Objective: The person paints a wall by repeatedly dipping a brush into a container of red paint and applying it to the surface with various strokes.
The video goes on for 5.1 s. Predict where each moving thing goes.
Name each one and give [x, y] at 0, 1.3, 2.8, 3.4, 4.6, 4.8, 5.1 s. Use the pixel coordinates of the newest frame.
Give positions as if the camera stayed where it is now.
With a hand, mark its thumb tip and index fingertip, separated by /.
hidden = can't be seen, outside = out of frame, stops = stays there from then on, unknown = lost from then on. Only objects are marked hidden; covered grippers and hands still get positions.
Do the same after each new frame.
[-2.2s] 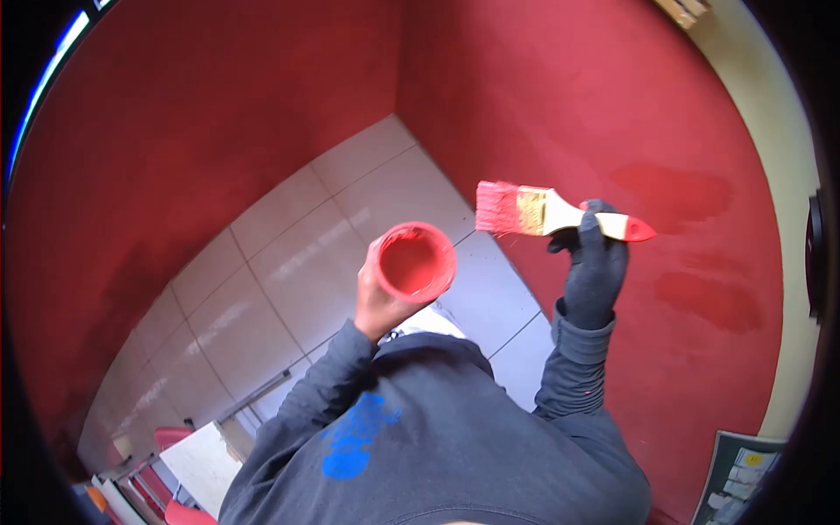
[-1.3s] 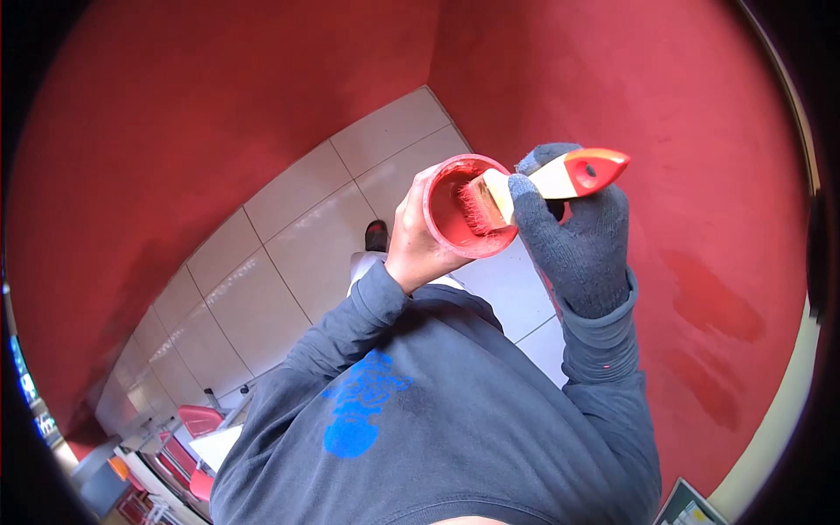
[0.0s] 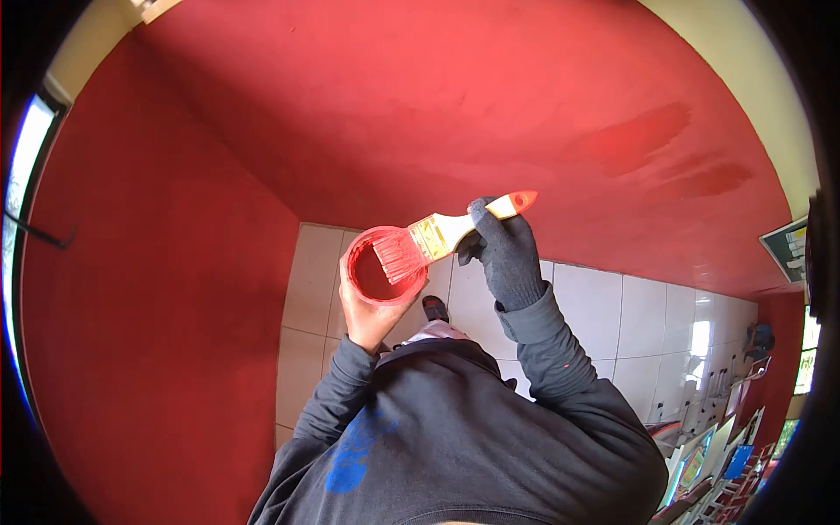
red paint cup: [387, 266] [375, 273] [368, 282] [371, 285] [378, 285] stops
paintbrush with yellow and red handle: [453, 232] [503, 168] [487, 155] [475, 153] [542, 58] [509, 55] [509, 56]
left hand: [424, 283]/[378, 243] [417, 278]/[369, 255] [406, 281]/[363, 265] [410, 288]/[366, 270] [415, 298]/[369, 266] stops
right hand: [481, 208]/[475, 210] [507, 182]/[498, 174] [490, 160]/[483, 153] [479, 165]/[471, 158] [534, 63]/[532, 56] [523, 68]/[513, 57] [516, 78]/[501, 65]

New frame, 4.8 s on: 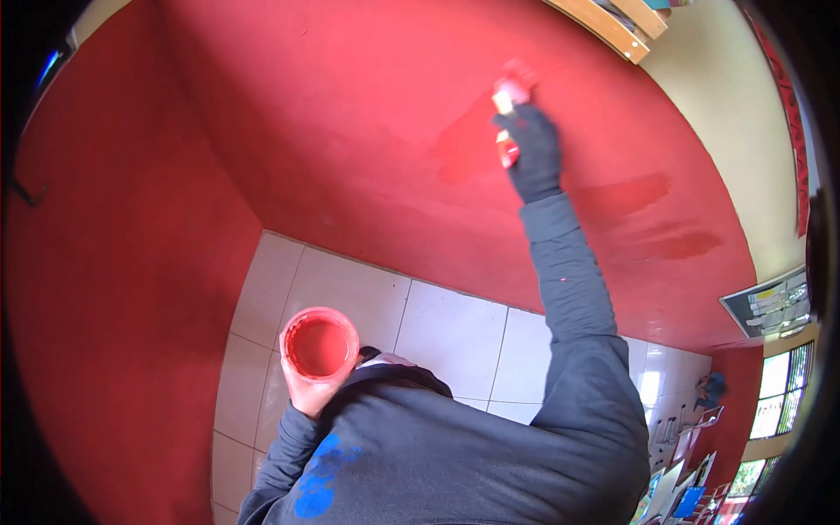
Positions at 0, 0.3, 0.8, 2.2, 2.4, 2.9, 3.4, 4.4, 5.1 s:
paintbrush with yellow and red handle: [508, 113] [504, 111] [496, 128] [454, 189] [519, 159] [474, 176] [457, 208] [447, 170] [473, 141]
right hand: [517, 131]/[513, 117] [504, 136]/[493, 119] [503, 136]/[499, 127] [461, 190]/[457, 182] [510, 168]/[509, 159] [474, 179]/[472, 171] [458, 217]/[451, 206] [446, 182]/[441, 175] [466, 159]/[461, 151]

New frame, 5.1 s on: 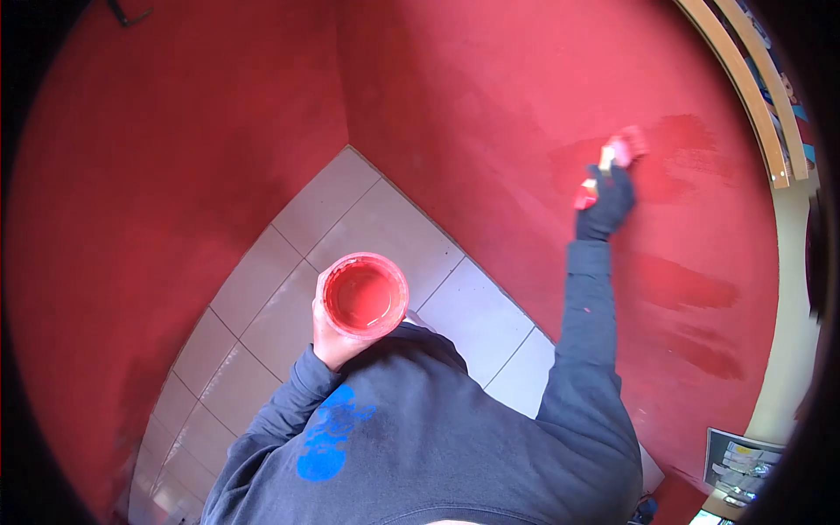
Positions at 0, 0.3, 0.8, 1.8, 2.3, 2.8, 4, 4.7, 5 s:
red paint cup: [365, 295] [363, 296] [353, 292] [423, 246] [430, 244] [425, 241] [433, 234] [412, 241] [406, 248]
paintbrush with yellow and red handle: [608, 165] [560, 177] [548, 202] [466, 259] [453, 249] [441, 236] [483, 241] [464, 194] [537, 190]
left hand: [395, 320]/[357, 266] [393, 323]/[354, 262] [375, 321]/[355, 265] [422, 269]/[426, 231] [430, 267]/[433, 230] [426, 264]/[429, 228] [434, 257]/[437, 222] [415, 262]/[416, 230] [408, 270]/[409, 236]
right hand: [591, 179]/[592, 168] [558, 178]/[558, 176] [539, 216]/[539, 204] [476, 264]/[482, 258] [454, 245]/[462, 237] [438, 233]/[447, 228] [491, 249]/[497, 241] [466, 202]/[461, 193] [536, 189]/[543, 182]

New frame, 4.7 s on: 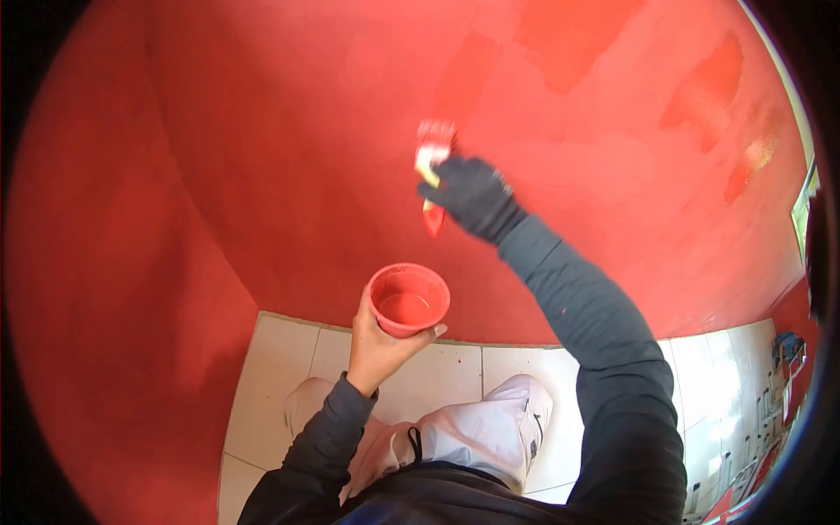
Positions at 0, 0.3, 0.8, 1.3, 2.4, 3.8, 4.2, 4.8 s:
red paint cup: [408, 299] [407, 320] [417, 343] hidden [438, 354] [433, 363] [430, 362] [424, 362]
paintbrush with yellow and red handle: [432, 176] [523, 4] [457, 47] [437, 213] [538, 121] [396, 190] [460, 35] [412, 64]
left hand: [439, 327]/[403, 280] [437, 352]/[399, 301] [447, 373]/[410, 321] unknown
right hand: [442, 187]/[428, 177] outside [456, 55]/[453, 45] [447, 223]/[433, 216] [542, 140]/[534, 130] [402, 193]/[394, 189] [451, 44]/[454, 31] [409, 76]/[407, 69]

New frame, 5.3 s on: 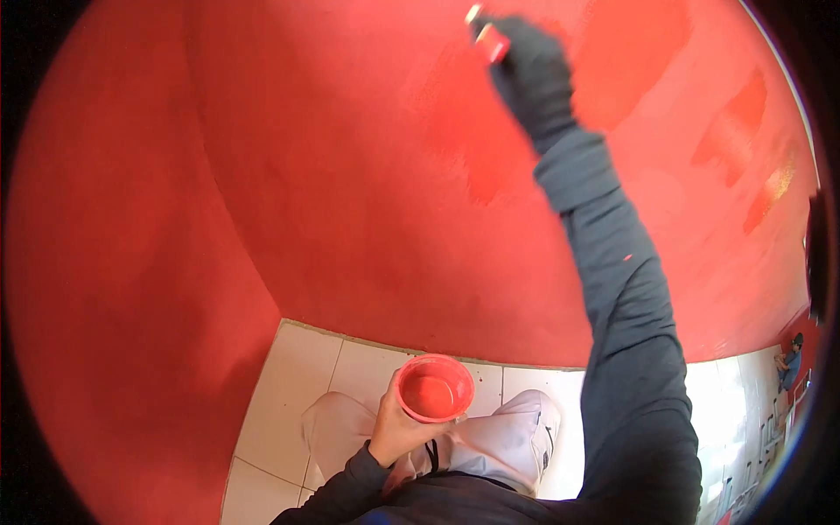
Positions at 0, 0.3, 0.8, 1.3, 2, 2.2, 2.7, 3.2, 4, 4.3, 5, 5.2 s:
red paint cup: [434, 390] [434, 389] [436, 391] [437, 392] [441, 391] [440, 390] [432, 392] [426, 404] [436, 390] [435, 389] [446, 379] [462, 379]
paintbrush with yellow and red handle: [484, 31] [447, 183] [464, 260] [522, 239] [512, 278] [671, 150] [490, 312] [512, 372] [462, 374] [456, 372] [496, 370] [516, 375]
right hand: [480, 41]/[480, 28] [450, 189]/[442, 181] [472, 268]/[467, 259] [523, 249]/[516, 236] [522, 283]/[513, 278] [663, 162]/[664, 154] [496, 323]/[487, 313] [523, 370]/[522, 361] [455, 373]/[460, 368] [446, 375]/[453, 369] [494, 371]/[499, 363] [514, 377]/[518, 369]

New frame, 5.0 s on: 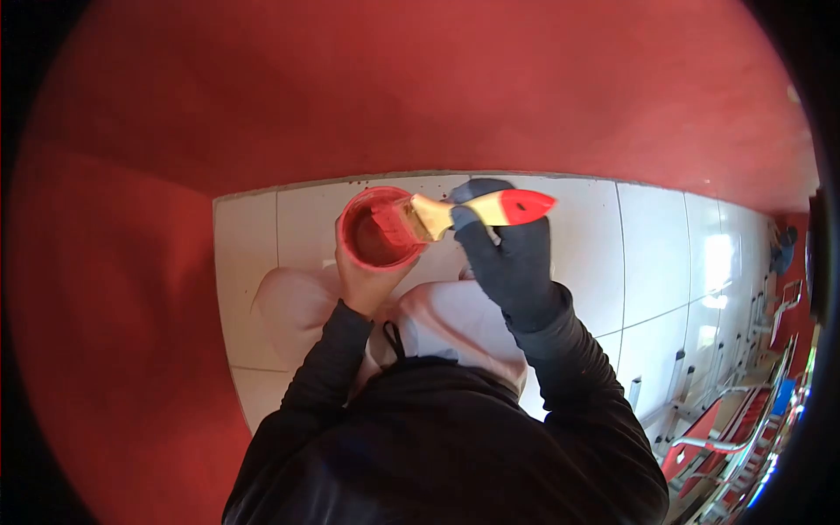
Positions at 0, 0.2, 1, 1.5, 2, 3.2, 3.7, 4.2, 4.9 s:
red paint cup: [381, 230] [410, 220] [465, 203] [461, 215] [469, 212] [486, 193] [485, 190] [482, 197] [463, 223]
paintbrush with yellow and red handle: [457, 214] [495, 213] [520, 201] [516, 220] [525, 226] hidden [545, 213] [569, 187] [611, 163]
left hand: [423, 248]/[375, 200] [445, 242]/[407, 196] [485, 223]/[455, 185] [483, 235]/[459, 197] [490, 232]/[473, 196] [505, 213]/[488, 177] [506, 211]/[489, 176] [501, 215]/[483, 181] [483, 237]/[478, 223]
right hand: [453, 217]/[460, 201] [491, 217]/[497, 203] [539, 205]/[537, 194] [527, 224]/[533, 212] [527, 232]/[533, 221] unknown

